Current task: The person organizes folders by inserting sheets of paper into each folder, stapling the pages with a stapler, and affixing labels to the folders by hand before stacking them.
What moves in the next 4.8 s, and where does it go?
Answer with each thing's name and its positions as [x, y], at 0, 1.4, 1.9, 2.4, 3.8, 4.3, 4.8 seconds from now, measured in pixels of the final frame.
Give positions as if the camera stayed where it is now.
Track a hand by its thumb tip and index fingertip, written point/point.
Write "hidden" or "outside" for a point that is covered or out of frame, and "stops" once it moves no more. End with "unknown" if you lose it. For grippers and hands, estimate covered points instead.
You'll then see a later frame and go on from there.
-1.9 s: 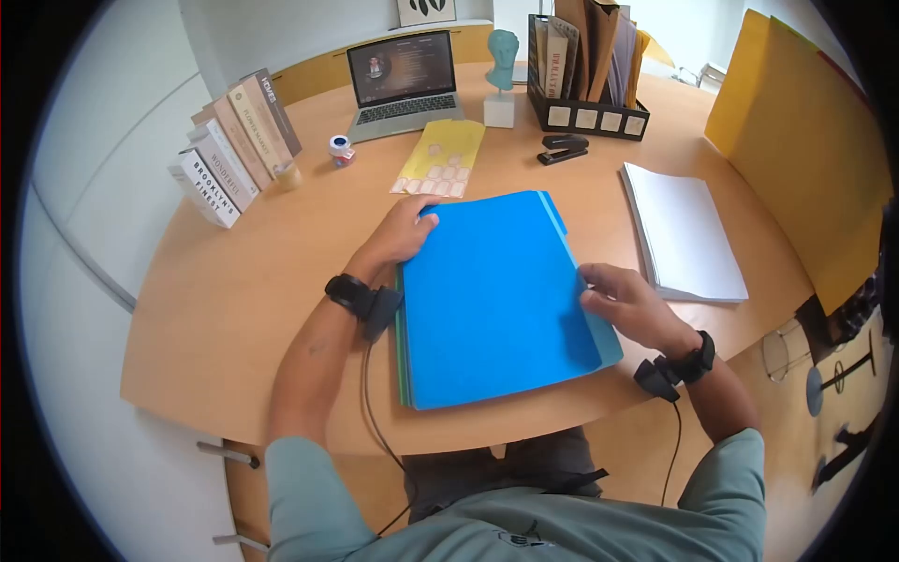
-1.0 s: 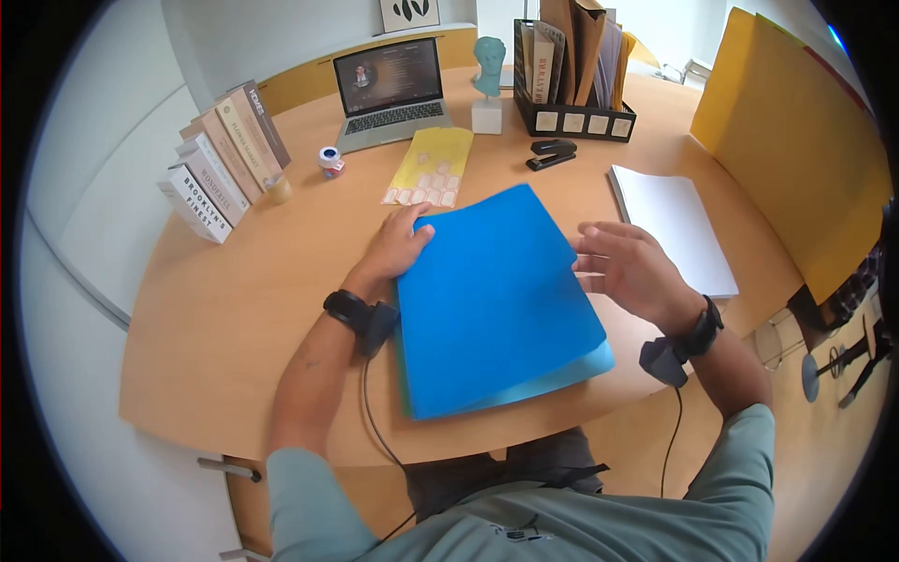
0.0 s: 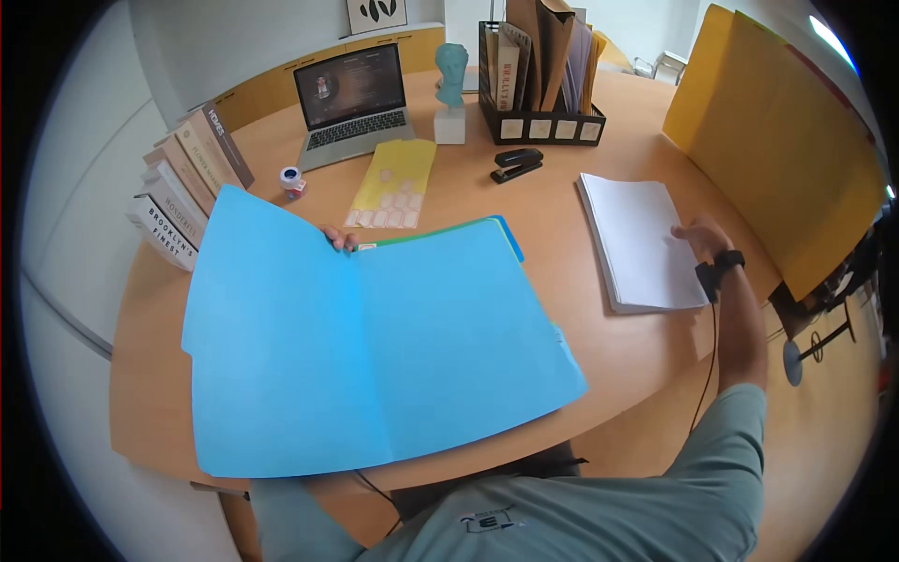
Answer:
blue folder: [372, 351] hidden hidden hidden [342, 363] stops
white paper sheet: [642, 242] [457, 333] [448, 341] [453, 340] stops
black stapler: [517, 164] [517, 164] [517, 164] [517, 164] [507, 165] [434, 195] [422, 224]
right hand: [676, 231]/[689, 237] [522, 280]/[526, 282] [523, 282]/[526, 290] [519, 282]/[527, 288] [522, 164]/[502, 143] [456, 194]/[438, 180] [440, 222]/[425, 215]

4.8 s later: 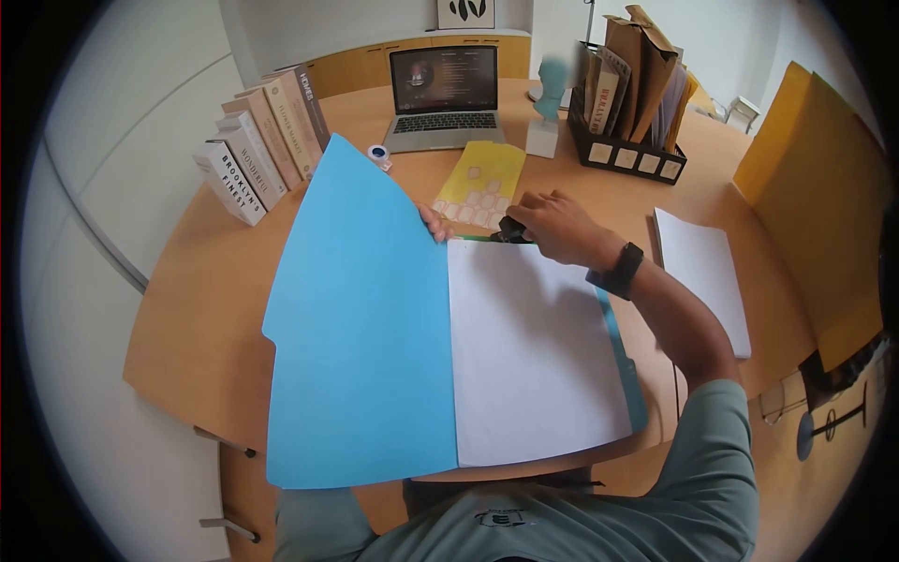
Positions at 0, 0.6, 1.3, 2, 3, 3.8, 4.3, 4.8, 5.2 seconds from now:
blue folder: [407, 348] [419, 329] [420, 325] [559, 356] [475, 323] [460, 351] [492, 401] [632, 481] [366, 332]
black stapler: [514, 229] [507, 245] [541, 202] [587, 206] stops
left hand: [405, 220]/[428, 221] [403, 219]/[424, 221] [404, 215]/[431, 217] [437, 246]/[416, 237] [438, 258]/[439, 270] [437, 252]/[441, 263] [449, 249]/[462, 256] [473, 262]/[485, 259] [273, 259]/[284, 250]
right hand: [532, 230]/[519, 220] [527, 244]/[512, 240] [561, 205]/[543, 191] [607, 216]/[603, 227] [495, 223]/[497, 219] [470, 227]/[468, 212] [459, 229]/[456, 222] [479, 215]/[484, 218] [592, 175]/[588, 191]

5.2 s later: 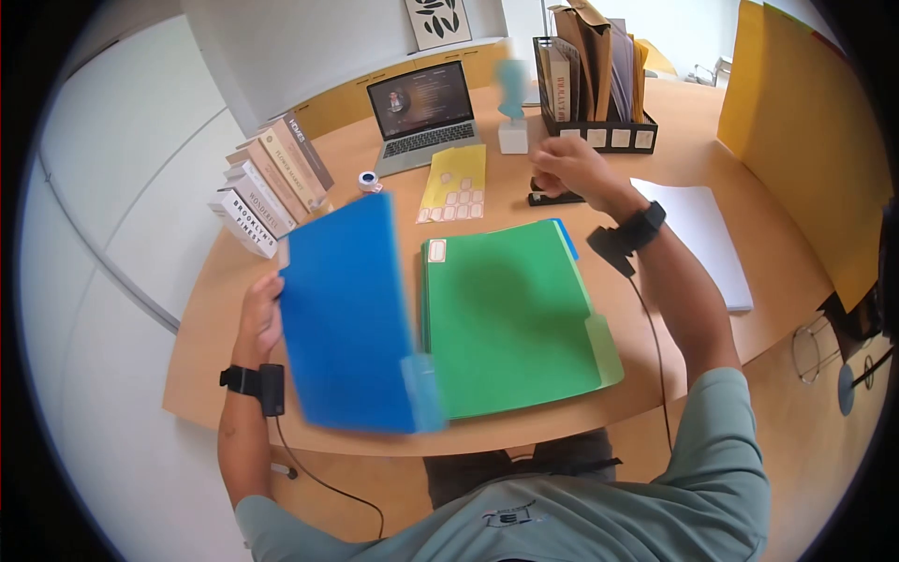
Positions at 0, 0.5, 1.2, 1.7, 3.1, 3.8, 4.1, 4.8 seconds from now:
blue folder: [351, 316] [332, 334] [275, 320] stops
green folder: [513, 318] [513, 318] [513, 318] [515, 312] [438, 329] [420, 335] [408, 335] [409, 333]
white paper sheet: [702, 242] [702, 242] [702, 242] [702, 242] [691, 244] [543, 272] [517, 309] [501, 318]
left hand: [283, 277]/[292, 268] [282, 283]/[276, 275] [403, 272]/[395, 243] [462, 239]/[460, 221] [406, 222]/[420, 221] [389, 231]/[402, 232] [392, 231]/[406, 233] [397, 230]/[411, 233]
right hand: [534, 158]/[535, 172] [570, 206]/[565, 211] [570, 214]/[565, 216] [577, 187]/[565, 195] [727, 229]/[727, 228] [589, 230]/[594, 238] [564, 251]/[573, 261] [555, 258]/[564, 268]

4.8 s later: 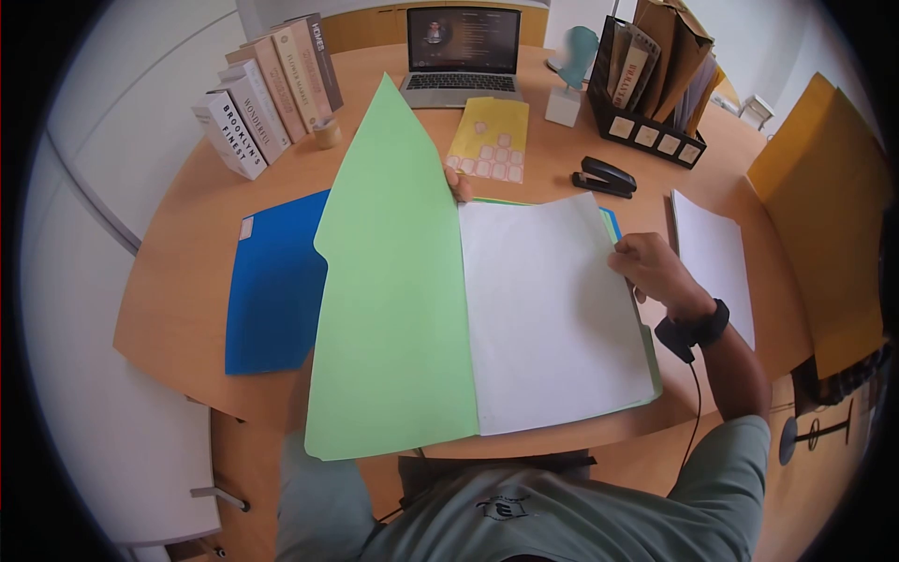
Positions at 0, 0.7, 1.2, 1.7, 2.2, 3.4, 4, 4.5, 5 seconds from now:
green folder: [433, 312] [430, 316] [427, 312] [426, 311] [428, 311] [428, 312] [429, 308] [429, 297] [545, 316]
white paper sheet: [552, 316] [558, 324] [585, 339] [585, 339] [585, 339] [585, 339] [585, 339] [585, 339] [570, 435]
black stapler: [604, 177] [604, 177] [596, 176] [532, 185] [530, 198] [520, 215] [530, 193] [607, 181] [631, 190]
left hand: [442, 178]/[455, 187] [453, 169]/[466, 182] [456, 165]/[467, 180] [463, 164]/[473, 180] [460, 157]/[470, 176] [455, 165]/[468, 188] [449, 166]/[462, 190] [447, 166]/[461, 189] [464, 205]/[456, 197]
right hand: [616, 259]/[620, 271] [629, 260]/[631, 271] [616, 175]/[606, 157] [561, 190]/[540, 169] [561, 203]/[538, 190] [539, 218]/[521, 206] [554, 198]/[537, 185] [620, 183]/[616, 176] [634, 208]/[632, 214]

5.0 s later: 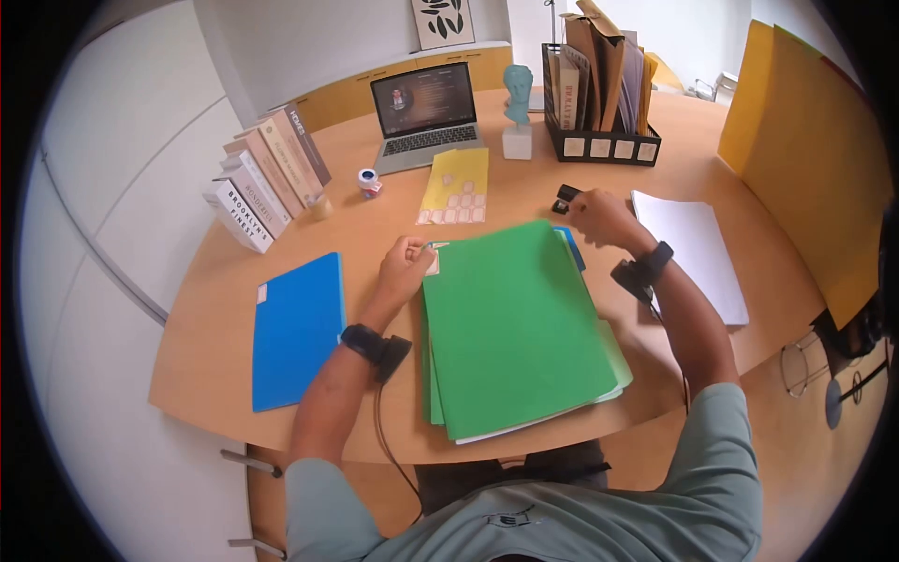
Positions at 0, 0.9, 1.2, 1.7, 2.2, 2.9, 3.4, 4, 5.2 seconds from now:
green folder: [520, 333] [484, 328] [470, 320] [464, 324] [456, 335] [460, 363] [291, 336] [260, 341] [260, 341]
green folder: [433, 400] [433, 400] [433, 400] [433, 400] [433, 400] [433, 400] [433, 400] [433, 400] [515, 332]
white paper sheet: [527, 426] [470, 436] [465, 431] [464, 436] [456, 444] hidden hidden hidden hidden
left hand: [429, 249]/[424, 244] [422, 259]/[425, 253] [419, 259]/[423, 255] [413, 259]/[423, 252] [409, 252]/[409, 239] [436, 287]/[441, 290] [240, 322]/[248, 326] [314, 333]/[298, 299] [473, 302]/[461, 253]
right hand: [577, 219]/[579, 225] [475, 208]/[475, 209] [473, 219]/[474, 215] [476, 215]/[477, 217] [419, 261]/[426, 251] [455, 205]/[447, 202] [556, 176]/[547, 186] [569, 187]/[562, 198] [565, 230]/[569, 237]

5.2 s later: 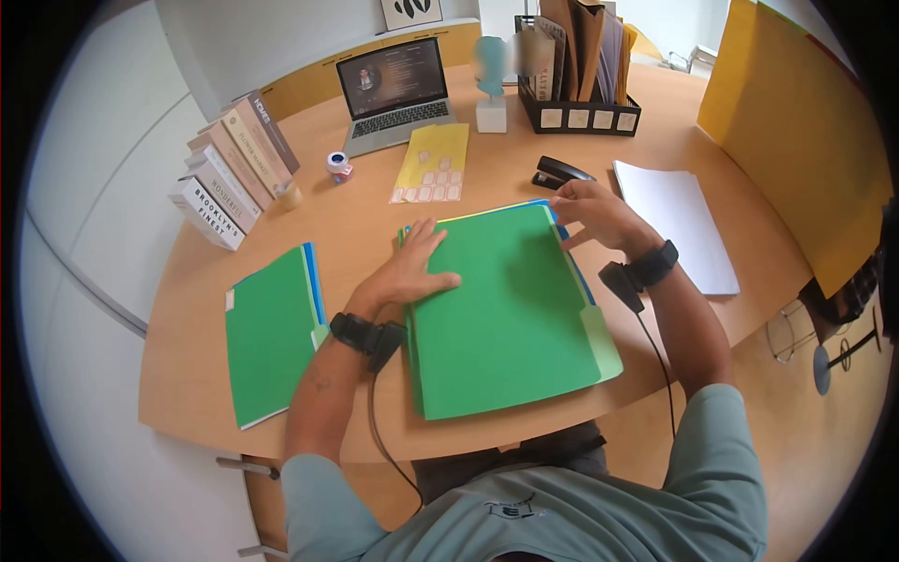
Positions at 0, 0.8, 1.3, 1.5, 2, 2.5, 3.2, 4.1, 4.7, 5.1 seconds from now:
green folder: [503, 312] [458, 325] [424, 329] [425, 328] [425, 329] [407, 335] [382, 336] stops
white paper sheet: [678, 225] [678, 225] [678, 225] [670, 230] [688, 218] [591, 223] [509, 319] [501, 323] stops
left hand: [457, 283]/[440, 233] [390, 207]/[402, 193] [386, 213]/[400, 200] [389, 212]/[403, 200] [387, 213]/[400, 202] [373, 215]/[388, 204] [364, 215]/[381, 205] [364, 212]/[380, 204] [377, 204]/[394, 198] [379, 200]/[396, 195]
right hand: [550, 202]/[554, 209] [421, 136]/[396, 158] [690, 190]/[700, 184] [695, 215]/[703, 218] [722, 195]/[721, 198] [634, 165]/[635, 173] [552, 248]/[561, 259] [549, 255]/[557, 257] [552, 231]/[557, 225] [561, 169]/[561, 151]

